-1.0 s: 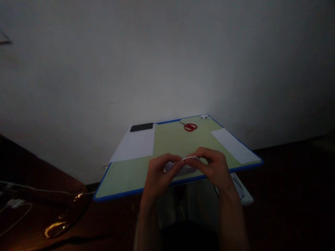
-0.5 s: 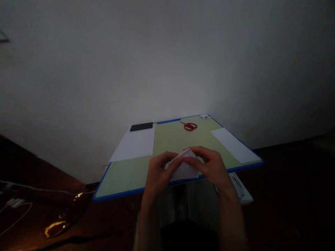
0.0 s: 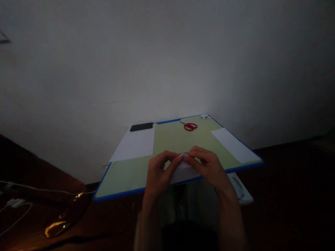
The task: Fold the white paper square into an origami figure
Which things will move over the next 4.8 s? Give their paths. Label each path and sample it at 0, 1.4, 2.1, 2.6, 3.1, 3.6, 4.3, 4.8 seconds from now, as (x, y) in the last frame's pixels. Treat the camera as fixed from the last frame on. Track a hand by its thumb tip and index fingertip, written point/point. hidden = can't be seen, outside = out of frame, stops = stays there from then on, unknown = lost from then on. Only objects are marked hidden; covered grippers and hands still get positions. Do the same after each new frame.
folded white paper square: (184, 168) (182, 166) (183, 161) (179, 157) (179, 153) (180, 163) (181, 165) (181, 167)
left hand: (181, 159)/(180, 162) (172, 154)/(172, 158) (180, 161)/(180, 162) (177, 165)/(175, 166) (168, 164)/(171, 163) (174, 163)/(176, 163) (175, 163)/(174, 164) (177, 162)/(177, 164)
right hand: (184, 158)/(181, 161) (188, 154)/(188, 159) (184, 158)/(183, 160) (188, 161)/(186, 164) (199, 157)/(196, 154) (187, 162)/(184, 160) (184, 162)/(183, 162) (181, 162)/(181, 164)

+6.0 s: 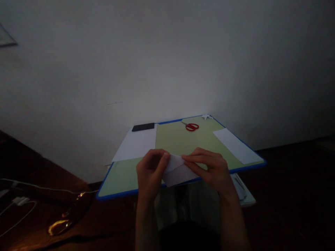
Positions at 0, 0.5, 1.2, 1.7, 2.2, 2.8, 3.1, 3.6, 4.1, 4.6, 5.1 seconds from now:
folded white paper square: (177, 169) (177, 169) (182, 163) (184, 164) (185, 166) (184, 167) (184, 168) (182, 166) (178, 156) (178, 161) (186, 155)
left hand: (168, 155)/(166, 157) (176, 160)/(175, 163) (177, 161)/(178, 156) (176, 159)/(177, 155) (178, 161)/(180, 160) (181, 163)/(181, 166) (180, 164)/(181, 166) (179, 163)/(178, 163) (168, 154)/(166, 154) (172, 156)/(169, 158) (177, 160)/(168, 161)
right hand: (186, 163)/(181, 160) (186, 164)/(182, 162) (188, 159)/(185, 150) (192, 159)/(193, 156) (190, 162)/(188, 156) (185, 163)/(187, 164) (187, 160)/(186, 164) (188, 159)/(189, 163) (186, 158)/(187, 160) (185, 166)/(190, 163) (197, 148)/(200, 141)

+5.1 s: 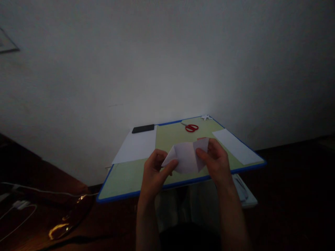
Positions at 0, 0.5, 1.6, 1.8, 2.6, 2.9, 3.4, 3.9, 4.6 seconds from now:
folded white paper square: (186, 157) (186, 159) (188, 173) (187, 167) (187, 169) (188, 166) (189, 159) (186, 160) (174, 154)
left hand: (177, 162)/(168, 162) (180, 164)/(171, 153) (180, 157)/(185, 162) (181, 159)/(183, 159) (184, 158)/(185, 156) (184, 161)/(184, 160) (176, 152)/(179, 148) (181, 156)/(182, 155) (170, 150)/(166, 149)
right hand: (196, 150)/(199, 142) (191, 157)/(202, 151) (190, 162)/(192, 140) (189, 165)/(191, 159) (192, 158)/(190, 158) (193, 157)/(191, 147) (186, 153)/(188, 144) (186, 153)/(185, 153) (187, 160)/(185, 140)

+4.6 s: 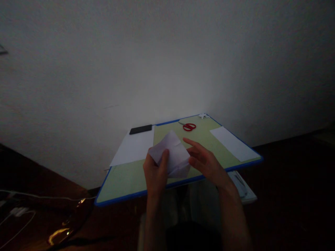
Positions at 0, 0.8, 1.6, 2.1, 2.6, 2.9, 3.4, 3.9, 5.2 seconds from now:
folded white paper square: (172, 154) (175, 155) (176, 159) (176, 160) (176, 160) (176, 160) (177, 161) (179, 169) (178, 167)
left hand: (167, 150)/(164, 150) (172, 149)/(161, 137) (171, 149)/(170, 150) (175, 151)/(170, 150) (176, 151)/(170, 151) (176, 151)/(169, 151) (177, 151)/(170, 150) (167, 154)/(167, 151) (157, 149)/(161, 150)
right hand: (185, 160)/(182, 140) (181, 156)/(180, 148) (179, 160)/(177, 156) (179, 159)/(177, 157) (179, 159)/(177, 157) (179, 159)/(177, 157) (181, 156)/(179, 159) (184, 160)/(184, 164) (183, 160)/(181, 163)

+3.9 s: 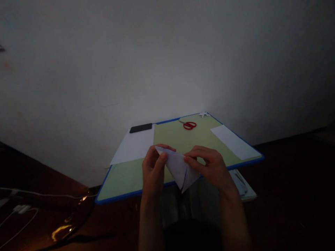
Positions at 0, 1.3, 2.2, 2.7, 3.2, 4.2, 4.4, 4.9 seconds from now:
folded white paper square: (179, 167) (178, 165) (174, 167) (175, 164) (176, 164) (178, 154) stops
left hand: (166, 152)/(167, 149) (157, 147)/(160, 148) (149, 149)/(155, 156) (148, 149)/(160, 159) (158, 148)/(162, 163) (163, 148)/(170, 161) (161, 148)/(168, 163) (156, 151)/(166, 164)
right hand: (184, 159)/(183, 163) (183, 158)/(181, 162) (180, 160)/(178, 166) (182, 156)/(181, 160) (183, 155)/(182, 159) (187, 149)/(185, 151) stops

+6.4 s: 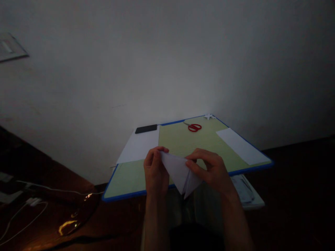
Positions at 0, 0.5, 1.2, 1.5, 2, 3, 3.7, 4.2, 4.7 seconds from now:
folded white paper square: (181, 172) (180, 173) (179, 172) (177, 172) (176, 169) (177, 170) (180, 161) (189, 148) (191, 148)
left hand: (159, 150)/(162, 151) (160, 149)/(161, 151) (160, 149)/(160, 150) (160, 146)/(159, 150) (144, 144)/(155, 144) (161, 147)/(164, 158) (173, 148)/(171, 164) (197, 167)/(187, 147) (187, 160)/(183, 145)
right hand: (186, 162)/(186, 164) (185, 161)/(185, 163) (184, 160)/(183, 164) (182, 161)/(180, 163) (182, 158)/(181, 161) (183, 159)/(181, 162) (187, 152)/(185, 154) (197, 142)/(198, 144) (202, 145)/(200, 141)

